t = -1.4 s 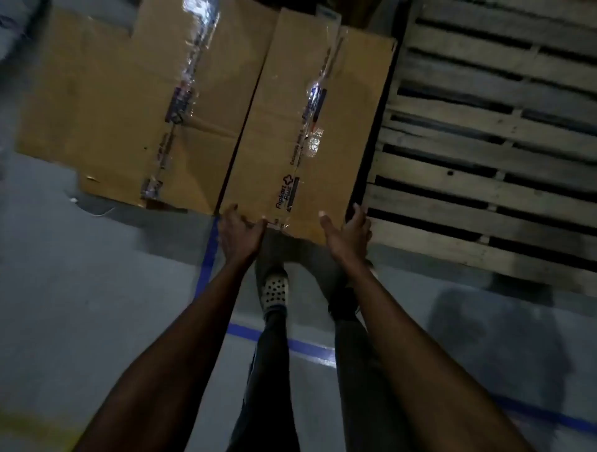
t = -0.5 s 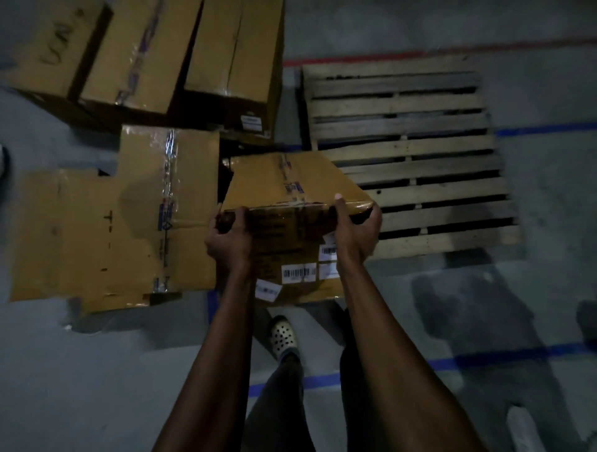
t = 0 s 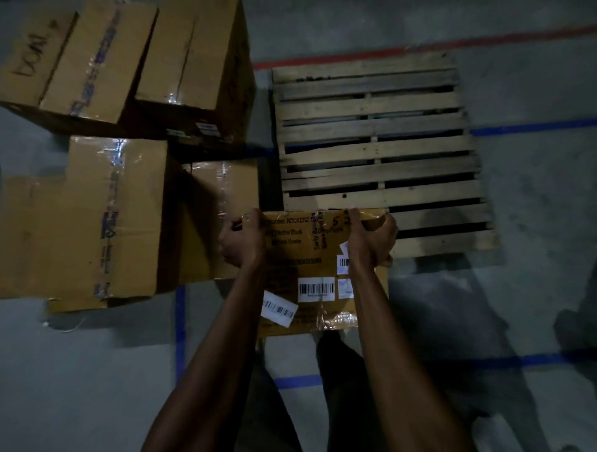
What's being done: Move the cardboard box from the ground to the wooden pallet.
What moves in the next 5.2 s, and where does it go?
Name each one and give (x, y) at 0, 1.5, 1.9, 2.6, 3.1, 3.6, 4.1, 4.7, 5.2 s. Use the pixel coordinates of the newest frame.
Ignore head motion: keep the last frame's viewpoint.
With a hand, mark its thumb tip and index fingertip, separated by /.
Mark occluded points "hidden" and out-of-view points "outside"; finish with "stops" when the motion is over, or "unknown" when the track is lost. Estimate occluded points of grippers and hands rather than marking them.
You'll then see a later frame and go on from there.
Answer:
cardboard box with printed tape and several barcode labels: (308, 270) (326, 192) (326, 195) (324, 188) stops
cardboard box with shiny printed tape: (114, 219) (114, 219) (114, 219) (114, 219) (105, 225) (105, 223) (121, 268) (257, 342) (343, 281)
left hand: (254, 207)/(248, 216) (303, 255)/(297, 242) (303, 261)/(298, 247) (220, 283)/(207, 271) (106, 284)/(85, 275) (85, 285)/(41, 286) (29, 265)/(34, 269) (144, 296)/(135, 299) (262, 203)/(261, 218)
right hand: (351, 208)/(381, 213) (357, 242)/(372, 235) (356, 251)/(370, 244) (238, 269)/(247, 251) (137, 281)/(160, 264) (130, 284)/(162, 272) (133, 259)/(174, 246) (327, 336)/(360, 310) (433, 242)/(460, 240)

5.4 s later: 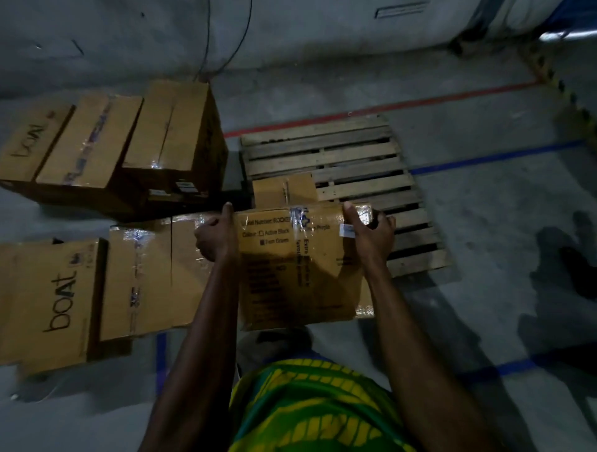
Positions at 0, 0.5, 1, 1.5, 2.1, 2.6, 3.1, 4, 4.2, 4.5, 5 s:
cardboard box with shiny printed tape: (300, 266) (301, 229) (278, 99) (272, 129) (273, 151) (274, 153) (275, 156) (273, 154) stops
left hand: (232, 205)/(234, 221) (241, 143)/(245, 157) (241, 80)/(241, 76) (255, 139)/(249, 133) (263, 173)/(257, 178) (255, 172)/(254, 179) (255, 176)/(254, 180) (254, 177)/(250, 184) (256, 174)/(258, 178) (265, 177)/(259, 181) (277, 203)/(273, 205)
right hand: (346, 204)/(365, 215) (340, 132)/(356, 146) (319, 59)/(329, 59) (304, 129)/(311, 124) (308, 165)/(310, 159) (308, 172)/(311, 165) (302, 177)/(310, 167) (305, 180)/(311, 168) (298, 174)/(311, 164) (302, 183)/(314, 172) (319, 215)/(332, 200)

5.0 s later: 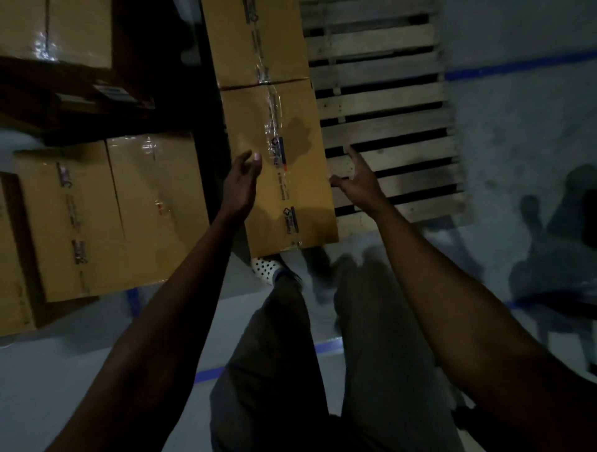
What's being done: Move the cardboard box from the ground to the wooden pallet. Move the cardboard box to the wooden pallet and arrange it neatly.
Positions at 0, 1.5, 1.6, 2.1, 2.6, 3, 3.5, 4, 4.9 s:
left hand: (260, 159)/(254, 155) outside outside (2, 360)/(29, 343) (31, 317)/(50, 302) (1, 292)/(17, 280) unknown
right hand: (327, 176)/(349, 148) outside outside outside outside outside unknown

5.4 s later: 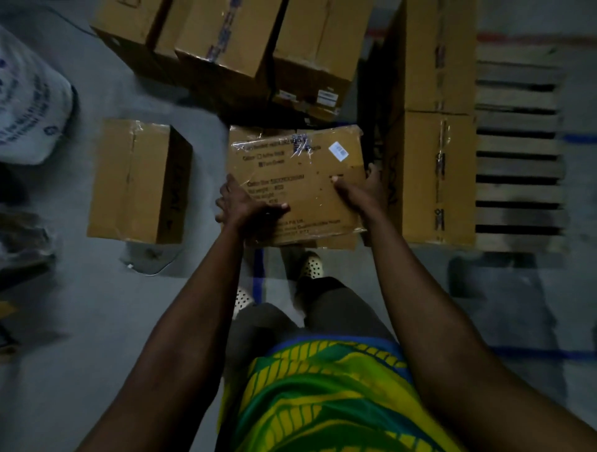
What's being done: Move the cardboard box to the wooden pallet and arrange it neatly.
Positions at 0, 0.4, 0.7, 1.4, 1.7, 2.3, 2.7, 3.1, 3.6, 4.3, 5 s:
cardboard box with boAt logo and one small white label: (297, 185) (294, 200) (323, 223) (534, 341) outside outside outside outside outside outside outside
left hand: (286, 207)/(231, 173) (279, 194)/(251, 181) (292, 193)/(276, 173) (583, 307)/(559, 270) outside outside outside outside outside outside outside
right hand: (330, 178)/(370, 167) (330, 184)/(369, 186) (366, 223)/(402, 238) outside outside outside outside outside outside outside outside

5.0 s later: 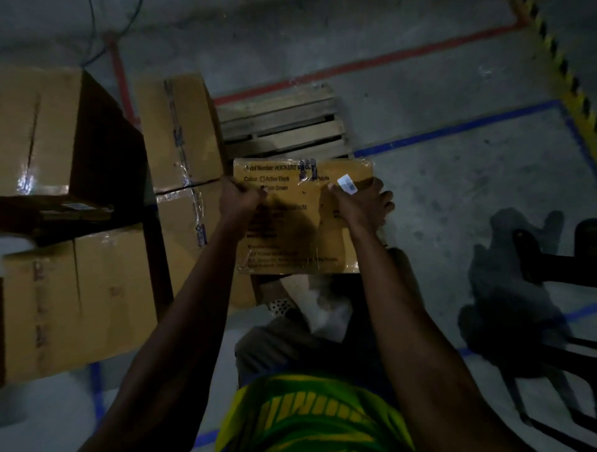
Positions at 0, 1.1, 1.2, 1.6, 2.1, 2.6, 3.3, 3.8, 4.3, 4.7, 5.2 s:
cardboard box with boAt logo and one small white label: (300, 216) (289, 205) (288, 207) (287, 206) (273, 127) (260, 127) (257, 131) (253, 127) (252, 125) (253, 124) (248, 123)
left hand: (265, 192)/(246, 185) (241, 162)/(235, 177) (244, 165)/(235, 180) (245, 168)/(239, 191) (238, 106)/(236, 114) (248, 170)/(239, 170) (246, 169)/(246, 177) (244, 167)/(247, 175) (249, 161)/(234, 162) (239, 162)/(222, 166) (237, 169)/(218, 167)
right hand: (329, 183)/(376, 180) (317, 156)/(343, 165) (317, 155)/(341, 166) (318, 155)/(333, 166) (314, 104)/(326, 105) (293, 154)/(302, 150) (280, 166)/(293, 154) stops

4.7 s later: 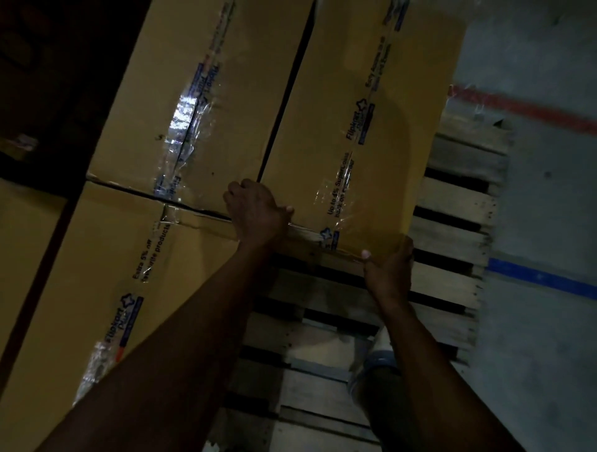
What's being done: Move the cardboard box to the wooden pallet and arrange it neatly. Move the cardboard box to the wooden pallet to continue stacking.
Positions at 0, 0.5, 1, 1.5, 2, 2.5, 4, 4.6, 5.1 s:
left hand: (289, 205)/(250, 191) (277, 218)/(241, 191) (252, 231)/(239, 208) (251, 225)/(239, 208) (254, 252)/(254, 203) (240, 420)/(209, 302) unknown
right hand: (364, 250)/(403, 235) (363, 249)/(404, 234) (364, 245)/(408, 233) (368, 244)/(412, 232) (365, 245)/(411, 230) (340, 383)/(396, 338) unknown

